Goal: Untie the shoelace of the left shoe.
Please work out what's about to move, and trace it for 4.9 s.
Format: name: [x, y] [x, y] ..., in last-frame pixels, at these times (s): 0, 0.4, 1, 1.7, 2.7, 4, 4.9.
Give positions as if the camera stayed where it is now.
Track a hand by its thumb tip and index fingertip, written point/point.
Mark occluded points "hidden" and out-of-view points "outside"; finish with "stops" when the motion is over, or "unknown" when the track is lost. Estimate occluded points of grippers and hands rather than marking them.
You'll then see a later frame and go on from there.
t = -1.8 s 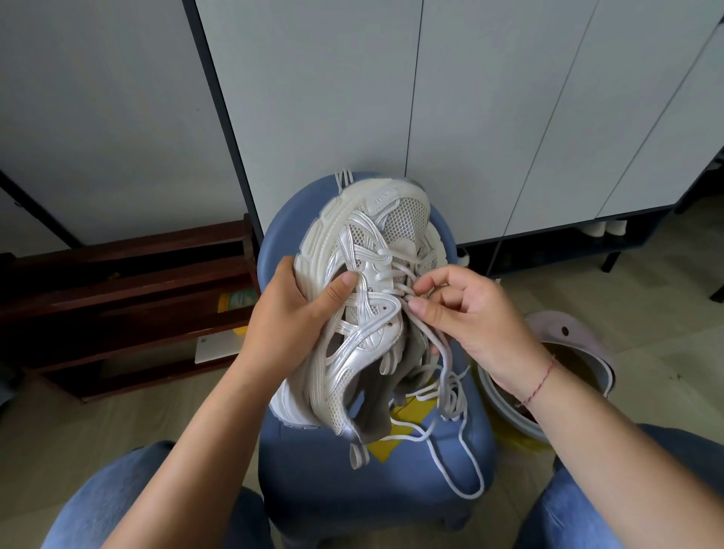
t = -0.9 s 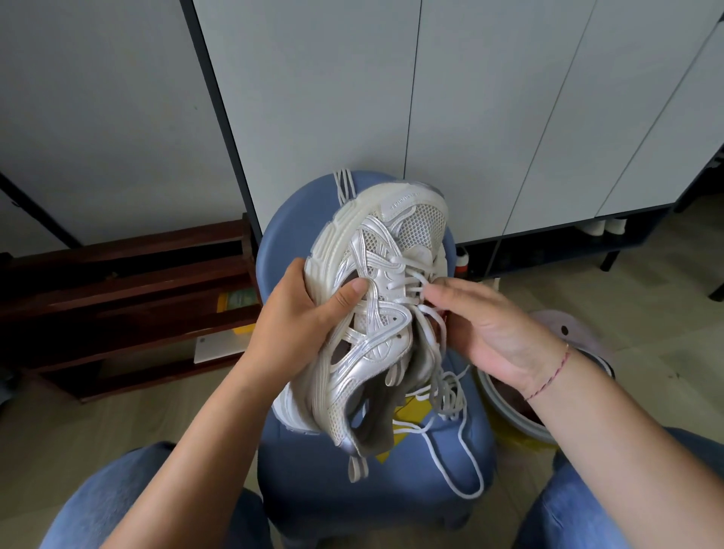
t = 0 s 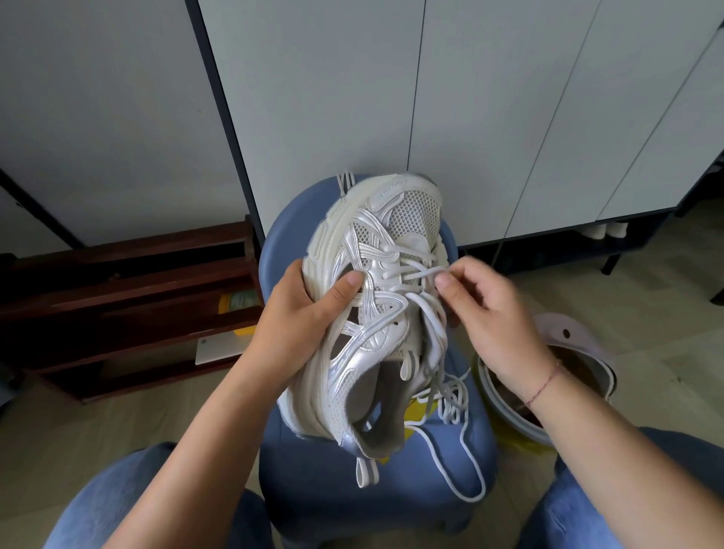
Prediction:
white shoelace: [421, 283] [422, 278] [428, 278] [428, 273] [437, 276] [418, 291] [412, 290]
left hand: [363, 273]/[335, 264] [362, 270]/[336, 262] [367, 274]/[350, 266] [356, 278]/[353, 266] [352, 276]/[340, 268] stops
right hand: [432, 272]/[431, 294] [441, 269]/[439, 288] [434, 280]/[422, 294] [432, 277]/[414, 303] [450, 271]/[456, 293] [426, 284]/[418, 310] [433, 277]/[416, 303]

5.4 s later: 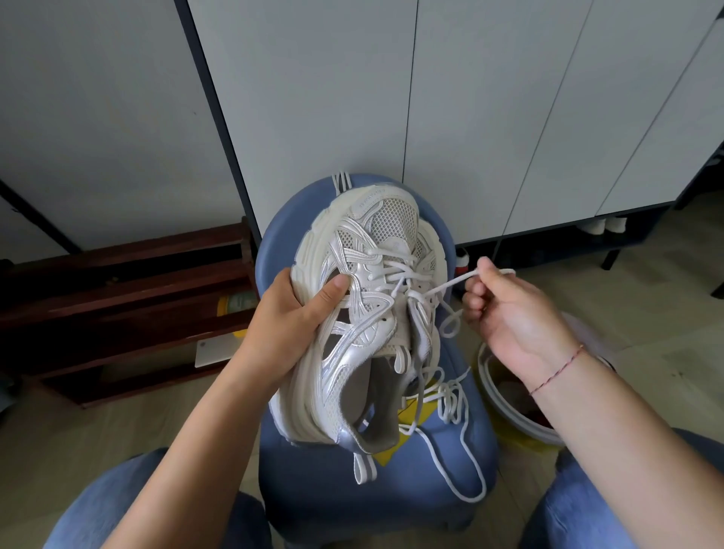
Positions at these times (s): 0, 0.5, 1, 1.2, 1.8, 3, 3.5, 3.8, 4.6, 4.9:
white and silver sneaker: [359, 317] [362, 317] [362, 317] [364, 316] [342, 305] [374, 326] [373, 333] [373, 321] [367, 325] [372, 328]
white shoelace: [428, 293] [417, 292] [415, 293] [418, 292] [396, 300] [415, 307] [404, 309] [426, 298] [424, 298] [413, 316]
left hand: [347, 277]/[329, 270] [355, 276]/[331, 272] [354, 278]/[330, 272] [356, 278]/[333, 272] [339, 265]/[307, 261] [371, 288]/[333, 283] [378, 298]/[325, 293] [368, 286]/[330, 278] [362, 286]/[324, 280] [371, 292]/[325, 289]
right hand: [477, 258]/[477, 273] [428, 287]/[420, 296] [421, 284]/[406, 289] [427, 284]/[415, 290] [407, 309]/[423, 348] [416, 293]/[423, 310] [383, 318]/[414, 331] [449, 260]/[463, 289] [459, 259]/[450, 284] [390, 312]/[424, 325]

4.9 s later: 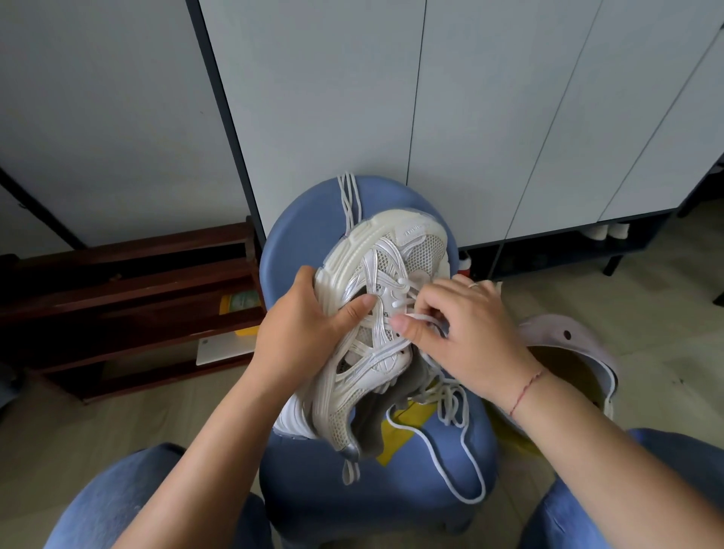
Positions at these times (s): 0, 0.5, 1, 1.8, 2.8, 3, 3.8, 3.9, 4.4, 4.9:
white and silver sneaker: [376, 328] [368, 321] [376, 324] [377, 324] [379, 328] [377, 323] [361, 311] [368, 314] [376, 329] [378, 327]
white shoelace: [416, 317] [433, 303] [415, 307] [414, 305] [419, 306] [430, 296] [411, 298] [413, 293] [415, 318] [415, 309]
left hand: [375, 292]/[330, 288] [364, 284]/[325, 276] [371, 289]/[330, 282] [372, 290]/[333, 283] [376, 292]/[335, 285] [372, 285]/[338, 276] [353, 273]/[322, 263] [364, 275]/[330, 267] [377, 294]/[330, 289] [383, 290]/[335, 285]
right hand: [394, 312]/[427, 326] [487, 246]/[488, 279] [406, 295]/[434, 319] [412, 291]/[432, 310] [413, 291]/[420, 315] [471, 253]/[473, 280] [420, 293]/[418, 291] [416, 291]/[415, 285] [396, 311]/[416, 317] [404, 291]/[429, 313]

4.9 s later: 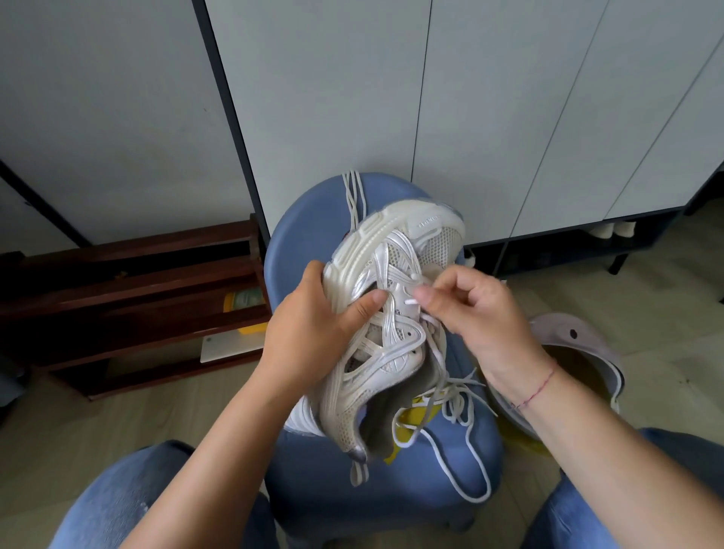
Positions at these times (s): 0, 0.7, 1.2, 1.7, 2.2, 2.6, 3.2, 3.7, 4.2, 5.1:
white and silver sneaker: [384, 325] [383, 323] [382, 326] [367, 318] [380, 324] [378, 323] [364, 317] [376, 322] [375, 320] [386, 326]
left hand: [389, 288]/[340, 282] [381, 285]/[335, 282] [385, 289]/[335, 286] [364, 277]/[321, 273] [377, 283]/[334, 280] [378, 285]/[328, 283] [362, 275]/[320, 267] [374, 284]/[327, 280] [373, 281]/[326, 278] [388, 289]/[336, 288]
right hand: [411, 289]/[435, 311] [430, 272]/[453, 306] [403, 297]/[429, 310] [463, 258]/[462, 284] [444, 264]/[461, 291] [414, 294]/[432, 308] [494, 244]/[501, 280] [409, 287]/[429, 312] [425, 282]/[432, 302] [397, 299]/[423, 310]

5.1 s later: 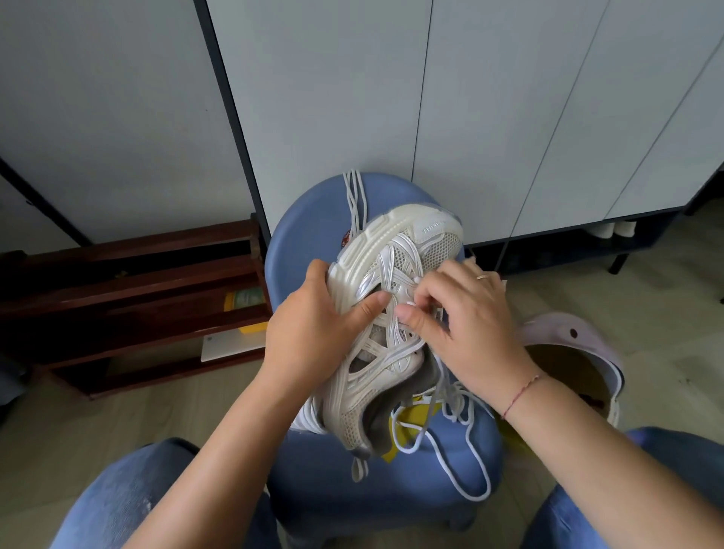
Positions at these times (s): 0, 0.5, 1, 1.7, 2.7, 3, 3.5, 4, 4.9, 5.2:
white and silver sneaker: [387, 325] [382, 321] [361, 305] [377, 317] [388, 327] [383, 331] [378, 323] [372, 319] [366, 315] [371, 320]
white shoelace: [416, 311] [455, 293] [418, 300] [429, 289] [447, 286] [439, 282] [446, 282] [437, 284] [440, 298] [432, 306]
left hand: [389, 288]/[337, 287] [381, 282]/[348, 276] [356, 264]/[329, 264] [372, 280]/[339, 272] [384, 282]/[360, 278] [378, 284]/[352, 285] [374, 278]/[352, 280] [367, 278]/[348, 280] [363, 272]/[338, 274] [366, 280]/[343, 277]
right hand: [397, 298]/[424, 309] [487, 239]/[497, 271] [420, 286]/[428, 305] [440, 269]/[441, 280] [484, 237]/[478, 267] [425, 283]/[424, 292] [507, 231]/[507, 258] [467, 254]/[472, 286] [515, 240]/[509, 268] [430, 276]/[429, 301]

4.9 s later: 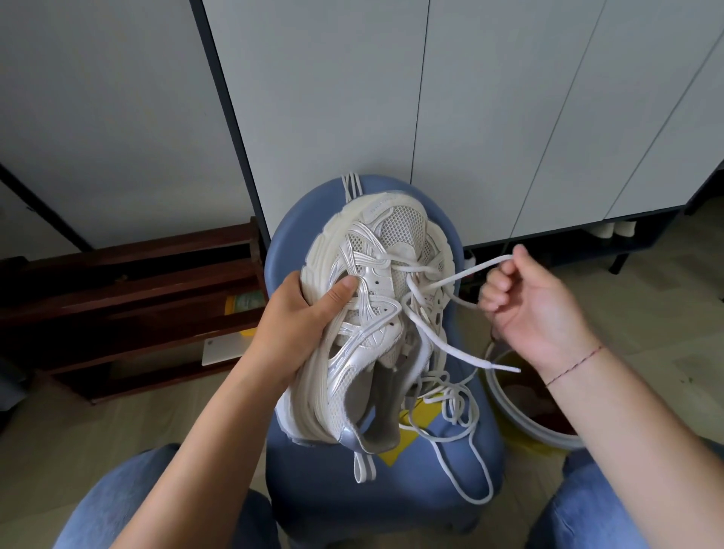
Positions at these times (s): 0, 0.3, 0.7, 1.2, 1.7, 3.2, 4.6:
white and silver sneaker: [365, 318] [370, 323] [364, 318] [365, 317] [346, 305] [383, 331] [377, 331]
white shoelace: [439, 300] [431, 309] [441, 293] [435, 298] [426, 325] [433, 317] [442, 307]
left hand: [362, 276]/[337, 277] [364, 283]/[342, 280] [356, 277]/[334, 276] [357, 278]/[334, 277] [339, 267]/[317, 264] [382, 293]/[335, 289] [377, 292]/[329, 293]
right hand: [513, 242]/[508, 270] [428, 279]/[428, 304] [505, 248]/[499, 273] [457, 267]/[451, 286] [435, 310]/[446, 334] [413, 289]/[431, 296] [461, 260]/[467, 259]

